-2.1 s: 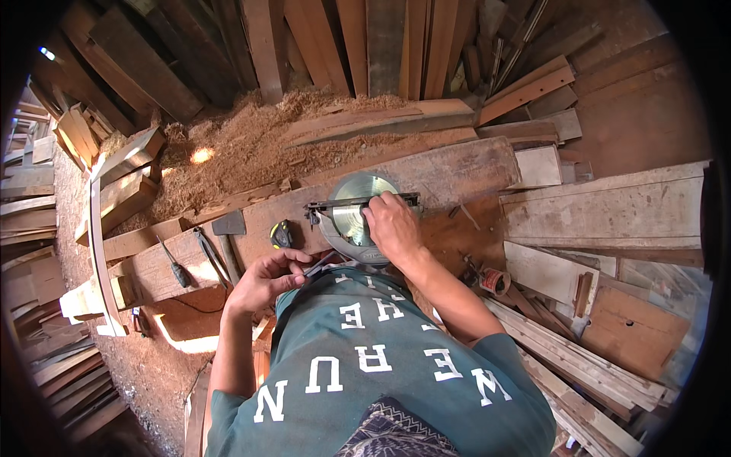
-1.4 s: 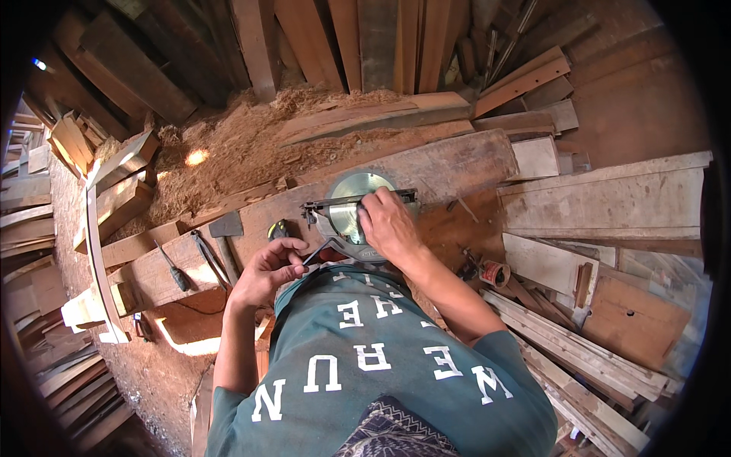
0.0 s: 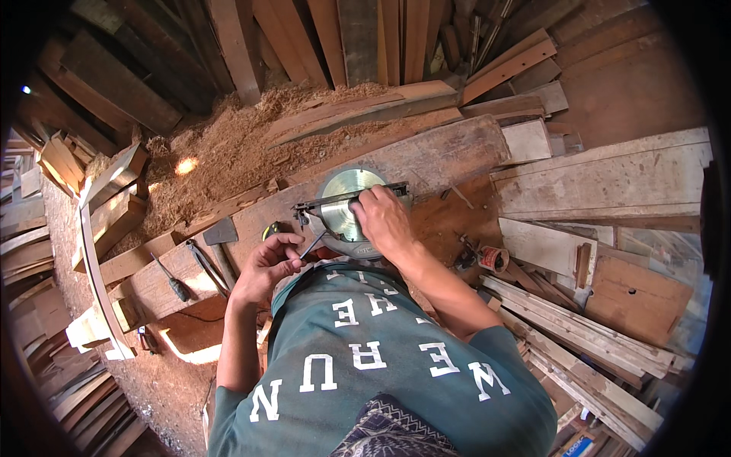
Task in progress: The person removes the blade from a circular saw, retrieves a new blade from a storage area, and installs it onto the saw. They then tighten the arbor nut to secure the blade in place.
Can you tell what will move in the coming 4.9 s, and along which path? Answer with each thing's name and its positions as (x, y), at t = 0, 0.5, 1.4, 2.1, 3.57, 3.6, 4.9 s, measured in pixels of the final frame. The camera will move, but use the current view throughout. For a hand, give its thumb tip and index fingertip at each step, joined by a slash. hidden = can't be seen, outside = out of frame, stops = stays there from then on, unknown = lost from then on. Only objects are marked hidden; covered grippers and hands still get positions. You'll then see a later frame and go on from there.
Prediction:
L-shaped hex key: (313, 243) (314, 242) (311, 226) (291, 168) (318, 147) (318, 151) (402, 191)
dark outer flange washer: hidden (358, 206) (355, 204) hidden hidden hidden (424, 199)
left hand: (300, 264)/(302, 241) (301, 262)/(303, 239) (300, 245)/(300, 226) (293, 183)/(293, 178) (312, 170)/(311, 162) (311, 173)/(310, 164) (402, 218)/(396, 208)
right hand: (364, 208)/(365, 205) (371, 207)/(365, 201) (351, 214)/(364, 199) (368, 170)/(372, 174) (386, 181)/(387, 178) (385, 183)/(388, 177) (427, 191)/(415, 191)

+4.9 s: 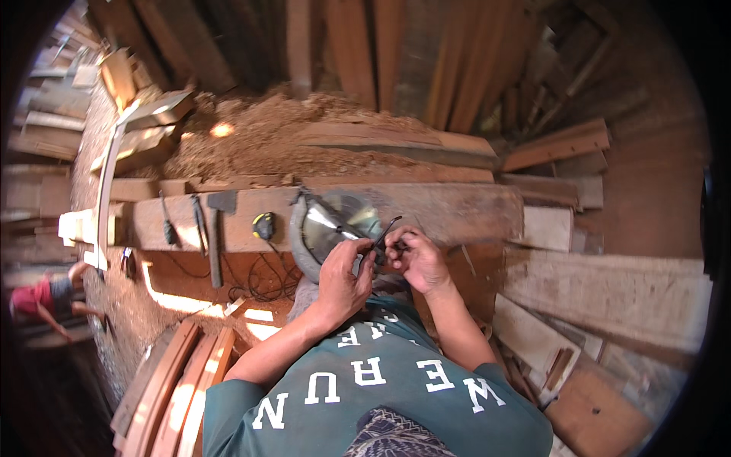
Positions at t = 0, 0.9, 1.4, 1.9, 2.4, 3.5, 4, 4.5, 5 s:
round steel saw blade: (340, 225) (340, 225) (340, 225) (352, 212) (473, 184) (493, 212) (495, 212) (488, 213) (488, 213)
L-shaped hex key: (387, 230) (447, 213) stops
dark outer flange washer: (401, 244) (448, 223) (462, 217) stops
left hand: (371, 254)/(369, 243) (400, 302)/(396, 285) (291, 263)/(274, 256) (298, 254)/(291, 247) (320, 256)/(300, 232) (341, 242)/(333, 221) (343, 240)/(331, 225) (340, 246)/(322, 224) (321, 244)/(292, 228)
right hand: (408, 238)/(397, 234) (452, 214)/(457, 209) (404, 200)/(397, 201) (383, 197)/(381, 198) (493, 203)/(492, 198) (499, 231)/(498, 233) (496, 230)/(495, 228) (353, 247)/(339, 227) (352, 234)/(343, 222)

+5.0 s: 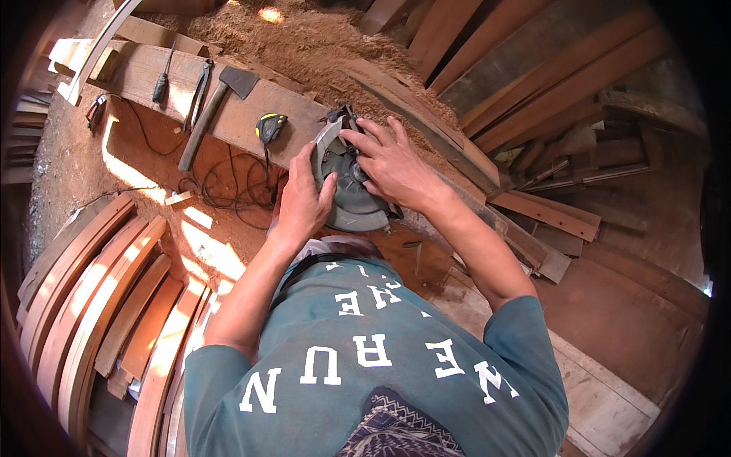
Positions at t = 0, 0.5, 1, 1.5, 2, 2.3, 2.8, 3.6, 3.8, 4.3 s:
dark inner flange ring: hidden hidden hidden (418, 122) (408, 179) (394, 186) stops
left hand: (333, 176)/(311, 144) (326, 169)/(321, 134) (329, 168)/(327, 131) (327, 164)/(322, 135) (338, 188)/(354, 169) (331, 196)/(346, 180) (344, 201)/(357, 181) (342, 188)/(341, 170) (357, 182)/(359, 170) (355, 181)/(359, 172)
right hand: (370, 182)/(368, 166) (366, 181)/(366, 168) (368, 184)/(370, 165) (412, 135)/(420, 114) (402, 189)/(412, 171) (390, 195)/(397, 178) stops

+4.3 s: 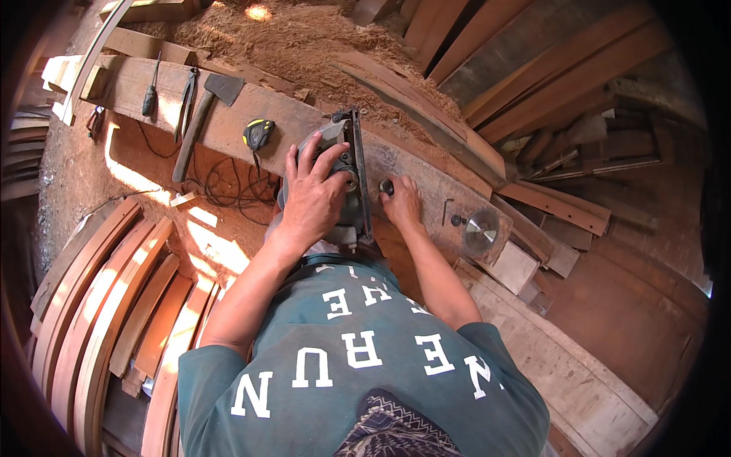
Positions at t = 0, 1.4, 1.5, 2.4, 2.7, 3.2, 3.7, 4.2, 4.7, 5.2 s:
grey and red circular saw: (345, 183) (327, 195) stops
left hand: (342, 189)/(346, 180) (269, 257)/(261, 248) (276, 273)/(267, 265) (369, 316)/(373, 314) (354, 314)/(357, 310) (261, 416)/(260, 417) (231, 419)/(235, 431) (240, 421)/(244, 428) stops
right hand: (383, 195)/(390, 177) (385, 243)/(390, 236) (380, 255)/(388, 255) (300, 227)/(303, 219) (293, 230)/(295, 222) (273, 276)/(274, 265) (248, 350)/(246, 343) (232, 406)/(229, 404) (225, 398)/(221, 397) (229, 414)/(226, 412)

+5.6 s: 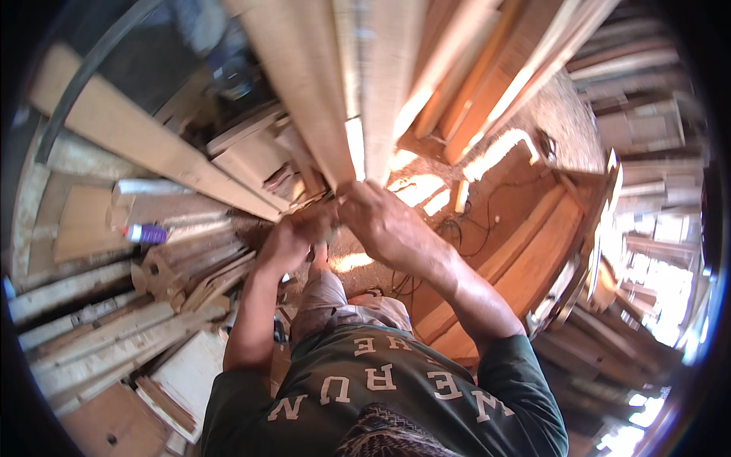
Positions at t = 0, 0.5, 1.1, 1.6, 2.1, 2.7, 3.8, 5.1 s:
small pale blue oil bottle: hidden (502, 349) (476, 423) (472, 413) (477, 413) (478, 414) (474, 410) (472, 411)
left hand: (324, 220)/(333, 211) (500, 346)/(507, 338) (497, 388)/(499, 385) (489, 388)/(497, 376) stops
right hand: (350, 223)/(346, 214) (495, 362)/(506, 353) (476, 423)/(476, 423) (471, 413)/(473, 413) (475, 414)/(478, 413) (476, 415)/(479, 414) (475, 411)/(473, 409) (472, 412)/(471, 410)

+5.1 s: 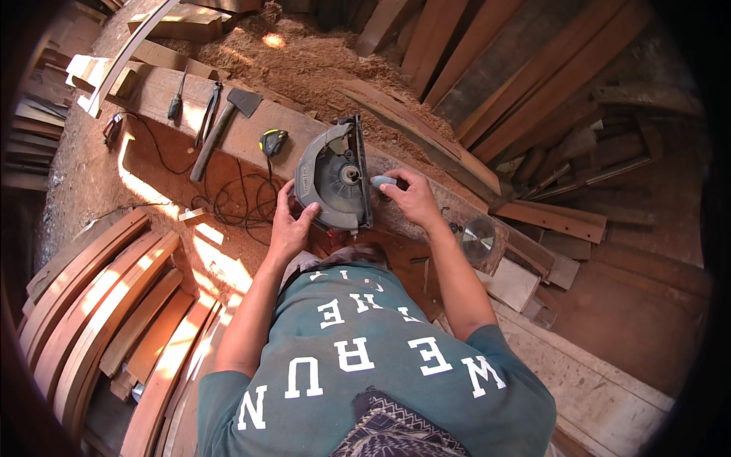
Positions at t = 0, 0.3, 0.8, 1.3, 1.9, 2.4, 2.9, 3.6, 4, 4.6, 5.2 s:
small pale blue oil bottle: (384, 182) (398, 178) (359, 185) (358, 185) (354, 165) hidden hidden hidden hidden hidden hidden
right hand: (383, 187)/(384, 181) (396, 185)/(399, 176) (363, 195)/(365, 189) (359, 195)/(363, 187) (370, 167)/(365, 163) (359, 159)/(357, 158) (362, 158)/(356, 154) (360, 156)/(353, 153) (356, 156)/(356, 154) (358, 158)/(356, 155) (359, 167)/(357, 165)

